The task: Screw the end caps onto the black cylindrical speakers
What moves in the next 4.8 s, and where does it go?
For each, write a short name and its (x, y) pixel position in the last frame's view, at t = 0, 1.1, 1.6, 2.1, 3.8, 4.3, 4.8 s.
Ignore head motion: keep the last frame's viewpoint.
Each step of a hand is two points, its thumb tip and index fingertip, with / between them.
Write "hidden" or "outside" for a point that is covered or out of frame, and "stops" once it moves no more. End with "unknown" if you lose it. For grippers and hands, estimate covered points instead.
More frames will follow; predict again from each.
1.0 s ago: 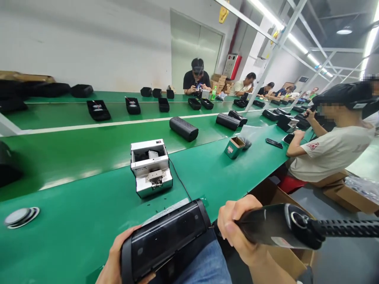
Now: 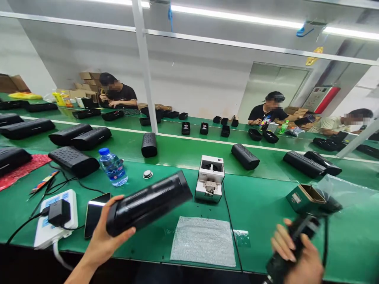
black electric screwdriver: (293, 246) hidden hidden (266, 247) (256, 185) (229, 147) (217, 158)
black cylindrical speaker: (149, 204) (193, 152) stops
black cylindrical speaker: (149, 144) (149, 144) (149, 146) (168, 167) (211, 240) (208, 238) (209, 237)
left hand: (133, 221)/(122, 198) (151, 142)/(145, 141) (154, 142)/(153, 144) (159, 196)/(150, 170) (188, 258)/(189, 210) (190, 259)/(187, 205) (191, 261)/(190, 209)

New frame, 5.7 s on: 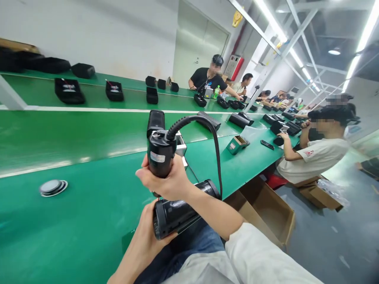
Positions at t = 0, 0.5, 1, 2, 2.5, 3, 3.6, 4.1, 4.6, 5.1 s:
black electric screwdriver: (160, 155) (159, 156) (205, 117) (199, 143) (195, 159) (192, 171) (194, 117) (188, 116) (195, 119) (193, 119)
left hand: (172, 227)/(162, 200) (175, 229)/(164, 201) (174, 232)/(162, 200) (176, 233)/(163, 200) (184, 245)/(166, 201) (184, 242)/(166, 202) (175, 233)/(163, 199) stops
right hand: (124, 195)/(141, 171) (121, 189)/(141, 173) (179, 119)/(188, 125) (179, 140)/(189, 138) unknown

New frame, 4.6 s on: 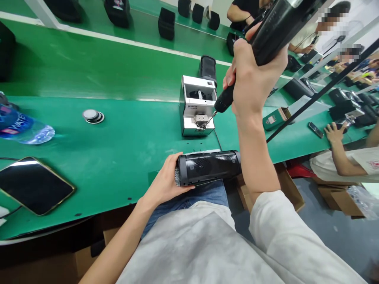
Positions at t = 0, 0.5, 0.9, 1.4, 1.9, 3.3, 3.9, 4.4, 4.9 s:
black electric screwdriver: (264, 43) (259, 43) (260, 52) (336, 81) (295, 110) (282, 52) outside (303, 116) (291, 126)
right hand: (240, 44)/(249, 45) (236, 35)/(247, 40) (234, 46)/(244, 50) (300, 64)/(319, 67) (246, 112)/(261, 111) (239, 48)/(252, 58) (320, 72)/(331, 80) (282, 104)/(277, 116) (279, 116)/(276, 123)

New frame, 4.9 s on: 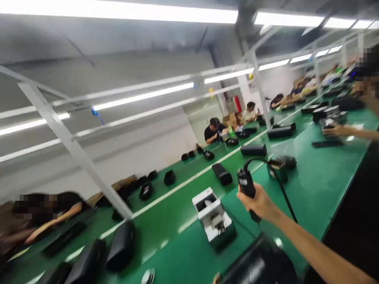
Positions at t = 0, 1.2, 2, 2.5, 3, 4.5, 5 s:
black electric screwdriver: (248, 190) (208, 180) outside (192, 273) (195, 260) hidden hidden
black cylindrical speaker: (258, 267) (248, 262) (244, 268) stops
left hand: (235, 261)/(227, 239) outside/(218, 256) outside/(213, 255) outside/(214, 254) outside/(213, 255) outside/(211, 254) outside/(213, 253)
right hand: (234, 192)/(241, 193) (195, 185)/(202, 184) outside/(189, 274) unknown

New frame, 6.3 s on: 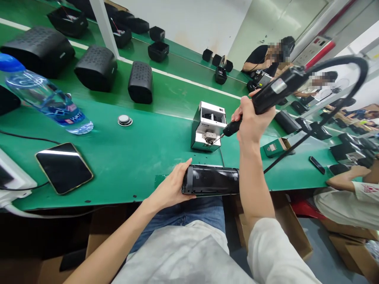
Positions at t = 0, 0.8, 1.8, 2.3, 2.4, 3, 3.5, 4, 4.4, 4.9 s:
black electric screwdriver: (266, 98) (276, 100) (324, 199) (307, 198) (309, 198) (285, 103) (275, 98) outside (364, 203) (343, 209)
left hand: (192, 195)/(192, 158) (193, 194)/(191, 158) (194, 192)/(190, 157) (194, 194)/(193, 158) (194, 194)/(193, 159) (192, 194)/(193, 159) (192, 193)/(192, 158) (194, 191)/(192, 158) (194, 192)/(192, 159) (191, 191)/(193, 166)
right hand: (246, 90)/(252, 97) (249, 95)/(257, 100) (285, 185)/(308, 187) (274, 187)/(292, 188) (269, 184)/(287, 186) (251, 92)/(259, 100) (247, 92)/(254, 98) outside (313, 183)/(337, 186) (294, 189)/(308, 193)

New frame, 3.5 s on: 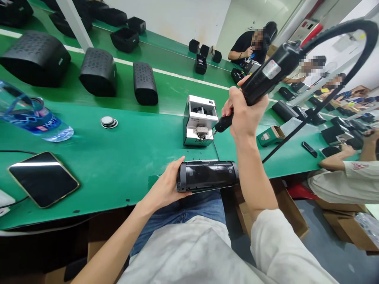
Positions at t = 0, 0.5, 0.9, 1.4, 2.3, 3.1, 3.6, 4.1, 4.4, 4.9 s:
black electric screwdriver: (261, 84) outside (352, 183) (333, 191) hidden (254, 169) (254, 169) (257, 170) (278, 176) (348, 161)
black cylindrical speaker: (208, 175) (206, 175) (205, 176) (203, 179) (241, 134) (228, 95) (226, 101) stops
black cylindrical speaker: (145, 83) (145, 83) (145, 83) (145, 83) (145, 83) (145, 83) (157, 89) (155, 88) (159, 135) (203, 163)
left hand: (188, 191)/(184, 156) (190, 188)/(184, 155) (190, 189)/(184, 156) (186, 189)/(186, 164) (227, 149)/(214, 127) (235, 94)/(224, 83) (175, 76)/(167, 73) (170, 88)/(165, 94) (181, 166)/(160, 138) (191, 180)/(205, 161)
right hand: (231, 80)/(239, 86) (371, 173)/outside (303, 169)/(327, 169) (286, 176)/(299, 178) unknown

